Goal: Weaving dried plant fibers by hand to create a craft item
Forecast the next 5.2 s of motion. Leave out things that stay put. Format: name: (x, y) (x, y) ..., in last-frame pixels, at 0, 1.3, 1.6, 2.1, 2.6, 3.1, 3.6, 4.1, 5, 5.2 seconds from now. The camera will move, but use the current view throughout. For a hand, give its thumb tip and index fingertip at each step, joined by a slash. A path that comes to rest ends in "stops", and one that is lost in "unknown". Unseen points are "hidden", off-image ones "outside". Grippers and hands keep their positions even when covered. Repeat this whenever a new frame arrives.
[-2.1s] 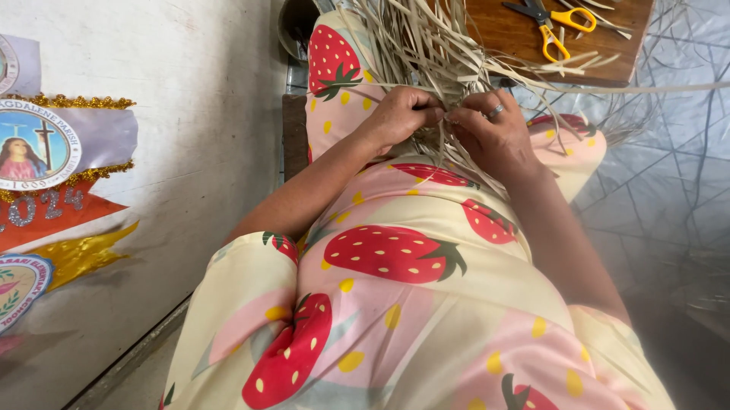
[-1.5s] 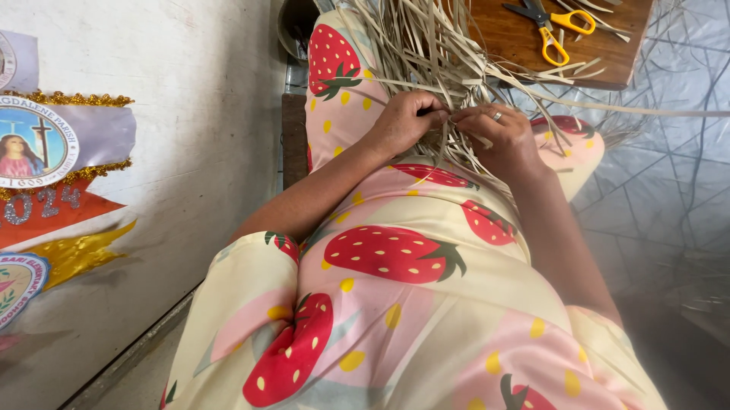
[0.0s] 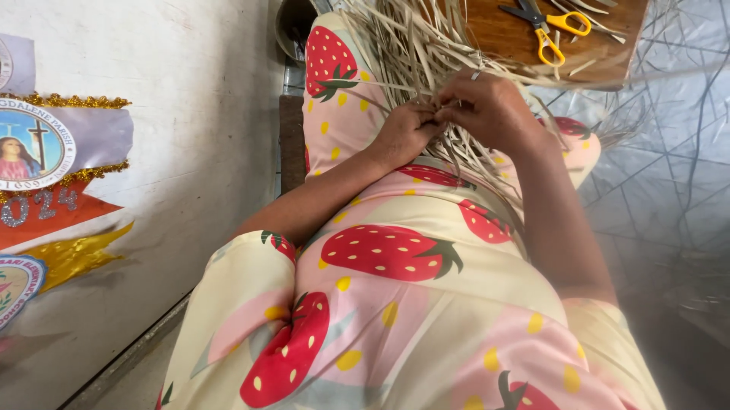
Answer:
woven bundle of dried leaf strips: (443, 66) (437, 69) (441, 69) (457, 74) (460, 74) (459, 75) (445, 70) (442, 70) stops
left hand: (445, 125)/(444, 129) (442, 116)/(438, 131) (440, 122)/(430, 134) (450, 109)/(452, 110) (452, 104)/(453, 109) (455, 109)/(458, 114) (445, 131)/(441, 120) (454, 135)/(448, 134) (453, 133)/(439, 139) (444, 132)/(431, 132)
right hand: (439, 114)/(440, 103) (444, 102)/(445, 91) (448, 113)/(443, 113) (461, 131)/(463, 129) (468, 128)/(470, 128) (474, 128)/(474, 125) (483, 121)/(446, 108) (447, 106)/(445, 102) (448, 100)/(445, 97) (443, 97)/(441, 95)

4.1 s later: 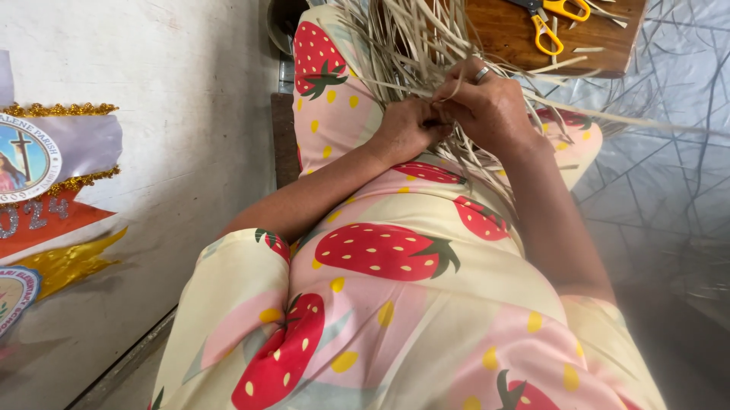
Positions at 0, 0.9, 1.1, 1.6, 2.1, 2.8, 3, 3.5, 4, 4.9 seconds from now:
woven bundle of dried leaf strips: (433, 64) (432, 65) (427, 66) (416, 65) (433, 72) (422, 69) (422, 68) (446, 84) (443, 83) (430, 76)
left hand: (448, 130)/(443, 129) (446, 129)/(432, 135) (438, 128)/(425, 127) (432, 127)/(428, 130) (418, 110)/(408, 104) (426, 135)/(418, 138) (426, 137)/(414, 139) (427, 125)/(424, 125) (428, 115)/(417, 125) (429, 120)/(426, 127)
right hand: (439, 102)/(437, 98) (440, 95)/(436, 93) (434, 93)/(432, 91) (426, 98)/(427, 96) (439, 123)/(441, 112) (428, 121)/(423, 118) (415, 124)/(426, 116) (431, 161)/(430, 155) (436, 152)/(432, 145) (458, 97)/(448, 114)

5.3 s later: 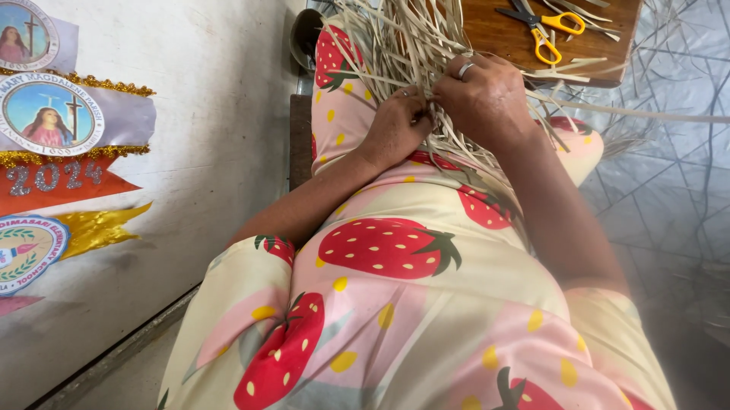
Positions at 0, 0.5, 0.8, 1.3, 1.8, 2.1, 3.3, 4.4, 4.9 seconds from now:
woven bundle of dried leaf strips: (429, 64) (426, 64) (424, 64) (439, 72) (444, 74) (443, 70) (453, 76) (434, 68) (428, 65)
left hand: (425, 115)/(420, 122) (429, 109)/(414, 124) (428, 108)/(423, 119) (433, 108)/(427, 126) (438, 103)/(433, 107) (443, 108)/(439, 108) (432, 98)/(422, 115) (423, 117)/(424, 115) (433, 122)/(431, 128)
right hand: (456, 85)/(447, 95) (431, 81)/(441, 89) (434, 84)/(439, 86) (460, 85)/(472, 95) (445, 119)/(445, 111) (450, 112)/(447, 108) (381, 177)/(381, 169) (442, 121)/(437, 110) (435, 96)/(432, 93)

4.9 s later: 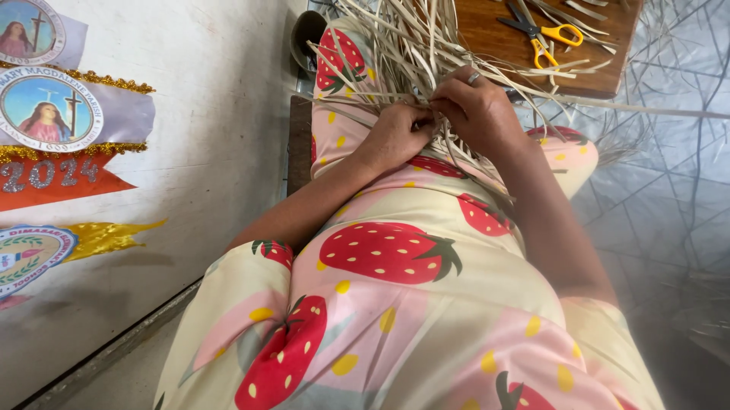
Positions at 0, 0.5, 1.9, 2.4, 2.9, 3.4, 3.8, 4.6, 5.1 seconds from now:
left hand: (435, 126)/(433, 133) (434, 123)/(436, 123) (418, 108)/(421, 108) (421, 107)/(419, 114) (432, 112)/(426, 101) (420, 109)/(426, 105) (431, 109)/(433, 104) (430, 101)/(426, 98) (427, 102)/(428, 106)
right hand: (438, 102)/(435, 99) (447, 117)/(441, 109) (437, 107)/(443, 100) (428, 113)/(427, 109) (430, 111)/(433, 100) (433, 121)/(432, 108) (441, 107)/(435, 101) (435, 91)/(434, 83) (440, 117)/(439, 105)

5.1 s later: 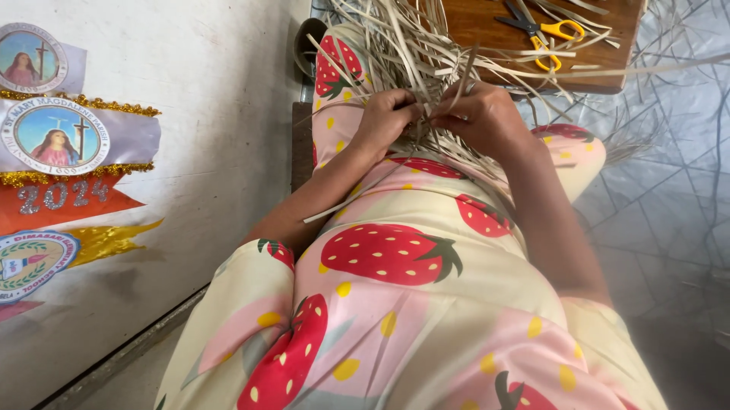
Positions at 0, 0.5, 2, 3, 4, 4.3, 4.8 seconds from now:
woven bundle of dried leaf strips: (433, 71) (435, 75) (436, 77) (439, 75) (443, 64) (451, 65) (449, 54)
left hand: (422, 109)/(423, 113) (427, 107)/(425, 114) (429, 111)/(427, 117) (435, 112)/(421, 127) (443, 97)/(441, 99) (450, 96)/(436, 109) (448, 93)/(445, 88)
right hand: (434, 124)/(433, 112) (433, 117)/(429, 105) (440, 132)/(437, 126) (442, 111)/(436, 109) (453, 95)/(456, 86) (454, 119)/(456, 107) (450, 94)/(452, 78)

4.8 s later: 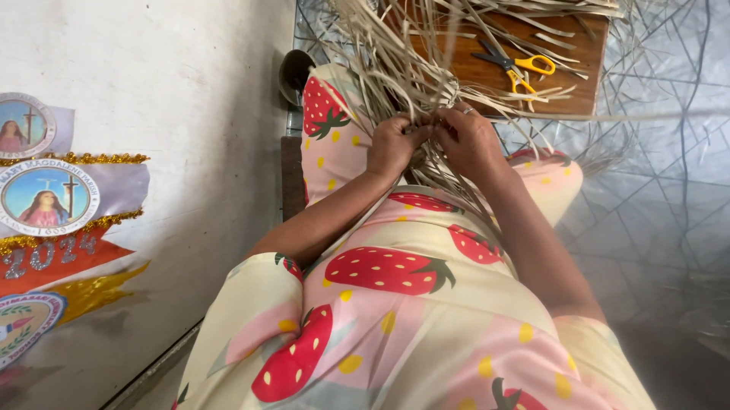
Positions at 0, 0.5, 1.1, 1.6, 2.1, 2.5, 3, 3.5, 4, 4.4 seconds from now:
woven bundle of dried leaf strips: (431, 91) (420, 84) (436, 98) (424, 110) (423, 105) stops
left hand: (432, 127)/(429, 122) (425, 119)/(421, 104) (424, 105)/(408, 90) (373, 129)/(370, 124) (398, 134)/(393, 128) (405, 125)/(403, 124) (404, 129)/(406, 129) (411, 137)/(404, 135) stops
right hand: (434, 129)/(435, 113) (428, 119)/(426, 110) (368, 176)/(368, 181) (369, 198)/(355, 195) (369, 209)/(364, 204) (385, 191)/(377, 176) (564, 176)/(577, 193) (439, 139)/(450, 131) (435, 141)/(451, 126) (479, 140)/(485, 117)

